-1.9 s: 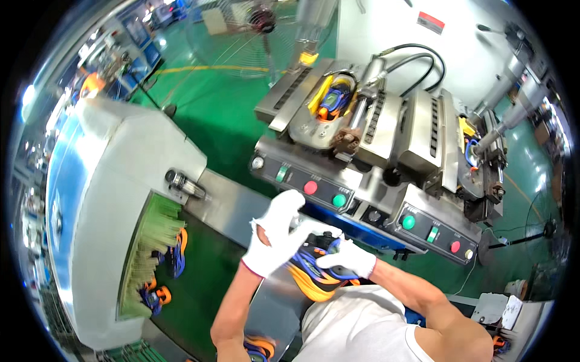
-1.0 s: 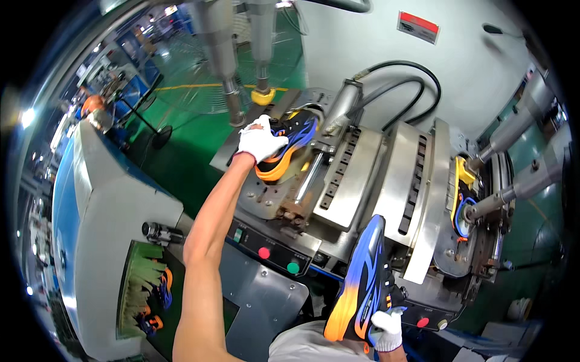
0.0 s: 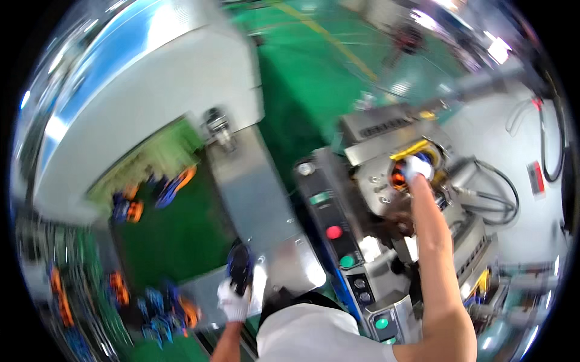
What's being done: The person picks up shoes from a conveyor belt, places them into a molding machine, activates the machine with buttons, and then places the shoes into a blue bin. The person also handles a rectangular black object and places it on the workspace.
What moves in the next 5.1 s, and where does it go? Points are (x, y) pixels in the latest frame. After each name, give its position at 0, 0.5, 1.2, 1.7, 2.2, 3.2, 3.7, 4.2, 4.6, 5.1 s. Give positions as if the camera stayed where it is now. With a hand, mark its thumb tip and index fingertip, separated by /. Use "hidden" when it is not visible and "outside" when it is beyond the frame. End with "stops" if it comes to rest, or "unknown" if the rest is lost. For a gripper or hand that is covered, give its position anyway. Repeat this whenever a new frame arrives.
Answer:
black, blue and orange sneaker: (412, 170) (436, 173) (436, 173) (436, 173) (436, 173) (436, 173) (436, 173) (436, 173) (436, 173) hidden
black, blue and orange sneaker: (239, 270) (244, 267) (244, 277) (244, 277) (244, 277) (244, 277) (244, 277) (244, 277) (244, 277) (255, 265)
black, blue and orange sneaker: (469, 310) (469, 310) (469, 310) (469, 310) (469, 310) (450, 287) (423, 334) (285, 289) (280, 272) (282, 276)
black, blue and orange sneaker: (127, 210) (127, 210) (133, 204) (177, 257) (331, 344) outside (450, 344) (458, 296) (446, 318) (446, 318)
left hand: (250, 285)/(234, 276) (254, 289)/(242, 272) (130, 202)/(126, 199) (196, 254)/(195, 249) outside (449, 293)/(447, 288) (397, 337)/(406, 321) (269, 296)/(257, 276) (282, 294)/(267, 276) (263, 287)/(248, 270)
right hand: (408, 165)/(410, 163) (354, 243)/(380, 221) (326, 320)/(346, 311) (228, 298)/(244, 279) (314, 346)/(328, 334) outside (436, 347)/(438, 345) (452, 282)/(451, 284) (380, 310)/(404, 302) (276, 286)/(287, 285)

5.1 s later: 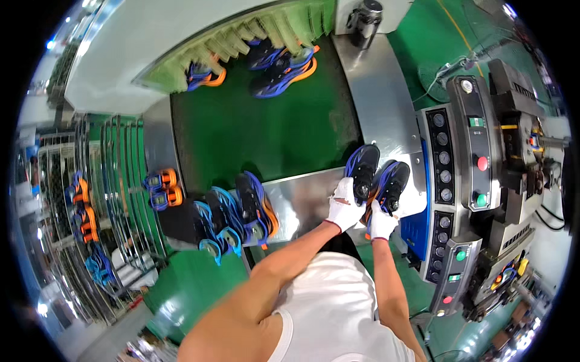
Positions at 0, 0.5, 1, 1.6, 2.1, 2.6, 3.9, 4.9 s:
black, blue and orange sneaker: (362, 174) (392, 225) (383, 353) outside hidden hidden hidden hidden
black, blue and orange sneaker: (389, 190) (398, 255) outside outside hidden hidden hidden hidden
black rectangular mat: (178, 224) (178, 224) (178, 224) (178, 224) (178, 224) (178, 224) (175, 233) (221, 258)
left hand: (364, 200)/(353, 178) (375, 240)/(382, 217) (378, 349)/(394, 348) outside (221, 139)/(213, 128) (202, 243)/(196, 241) (172, 243)/(170, 245) (229, 261)/(226, 260)
right hand: (379, 201)/(386, 202) (385, 263)/(387, 262) outside outside (379, 273)/(390, 264) (313, 217)/(319, 199) (225, 243)/(219, 234) (204, 236)/(212, 217)

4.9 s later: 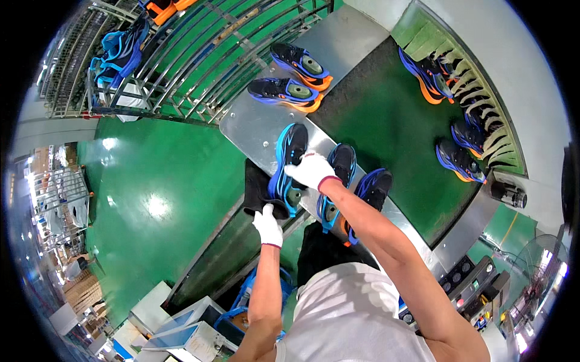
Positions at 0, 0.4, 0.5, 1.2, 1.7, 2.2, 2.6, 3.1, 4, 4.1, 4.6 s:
black rectangular mat: (261, 192) (235, 191) (246, 190) (392, 242) (400, 257) (408, 259) (412, 251) (417, 257) (405, 273) (407, 274) (426, 276)
left hand: (268, 205)/(263, 198) (239, 213)/(233, 206) (272, 217)/(258, 203) (376, 288)/(375, 281) (374, 258)/(393, 253) (386, 244)/(405, 244) (385, 248)/(406, 242) (392, 255)/(406, 247) (405, 271)/(418, 283) (407, 271)/(420, 282) (408, 263)/(423, 273)
right hand: (290, 168)/(308, 158) (293, 190)/(312, 166) (312, 216)/(317, 198) (404, 274)/(408, 269) (415, 279)/(419, 279) (418, 290)/(425, 294) (364, 281)/(365, 279) (407, 284)/(418, 279) (399, 293)/(391, 296) (378, 289)/(373, 291) (355, 322)/(356, 320)

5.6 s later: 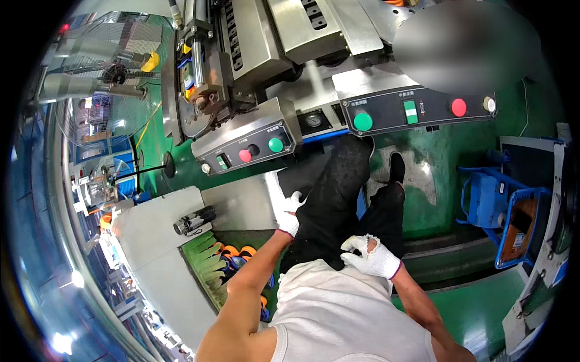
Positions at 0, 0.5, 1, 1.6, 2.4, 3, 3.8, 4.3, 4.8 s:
black, blue and orange sneaker: outside outside outside outside outside outside outside (323, 150) (311, 181)
black, blue and orange sneaker: (252, 267) (252, 267) (252, 267) (252, 267) (243, 247) (384, 199) (433, 187) (450, 13) outside
left hand: (311, 200)/(302, 192) (309, 186)/(309, 170) (313, 181)/(310, 165) (285, 219)/(276, 210) (243, 251)/(239, 249) (319, 82)/(308, 48) outside (305, 158)/(322, 153) (293, 209)/(324, 185)
right hand: (345, 255)/(347, 247) (369, 213)/(374, 204) (375, 179)/(379, 169) (348, 134)/(352, 121) (261, 239)/(255, 220) (378, 229)/(392, 200) (418, 231)/(432, 208) (462, 48)/(468, 52) outside

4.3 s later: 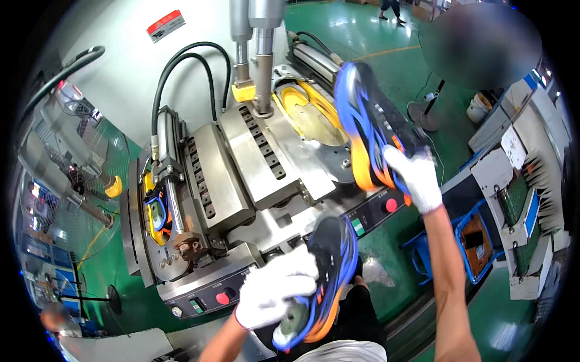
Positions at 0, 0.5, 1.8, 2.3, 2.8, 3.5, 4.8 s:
black, blue and orange sneaker: (159, 215) (159, 215) (159, 215) (159, 215) (159, 215) (159, 215) (141, 205)
black, blue and orange sneaker: (322, 281) (283, 306) (512, 278) hidden hidden hidden hidden
black, blue and orange sneaker: (376, 131) (315, 117) (313, 94) stops
black, blue and orange sneaker: outside outside outside outside outside outside (319, 295)
left hand: (294, 291)/(312, 283) (282, 338)/(298, 310) (453, 361)/(480, 352) (355, 333)/(357, 317) outside outside (137, 195)/(121, 187)
right hand: (388, 157)/(391, 157) (304, 119)/(315, 111) (502, 297)/(509, 301) unknown

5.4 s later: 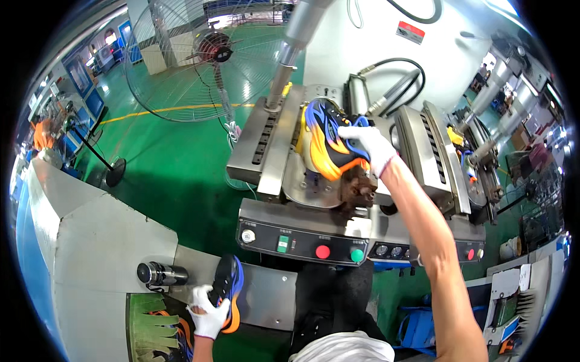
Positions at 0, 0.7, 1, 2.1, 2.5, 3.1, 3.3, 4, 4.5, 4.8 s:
black, blue and orange sneaker: (227, 291) (228, 286) (227, 290) (462, 340) (515, 308) hidden hidden hidden (519, 308) (519, 308)
black, blue and orange sneaker: (333, 140) (326, 142) (313, 134) hidden hidden hidden hidden hidden hidden hidden
black, blue and orange sneaker: outside outside outside outside outside outside outside outside (239, 357) (322, 310)
left hand: (226, 302)/(210, 290) (236, 304)/(222, 292) (234, 308)/(220, 289) (458, 339)/(478, 328) (402, 328)/(412, 315) (354, 316)/(352, 307) (283, 327)/(279, 323) outside outside (324, 328)/(325, 323)
right hand: (340, 131)/(338, 128) (319, 120)/(330, 119) (304, 157)/(316, 125) (441, 352)/(449, 345) (513, 303)/(512, 309) unknown

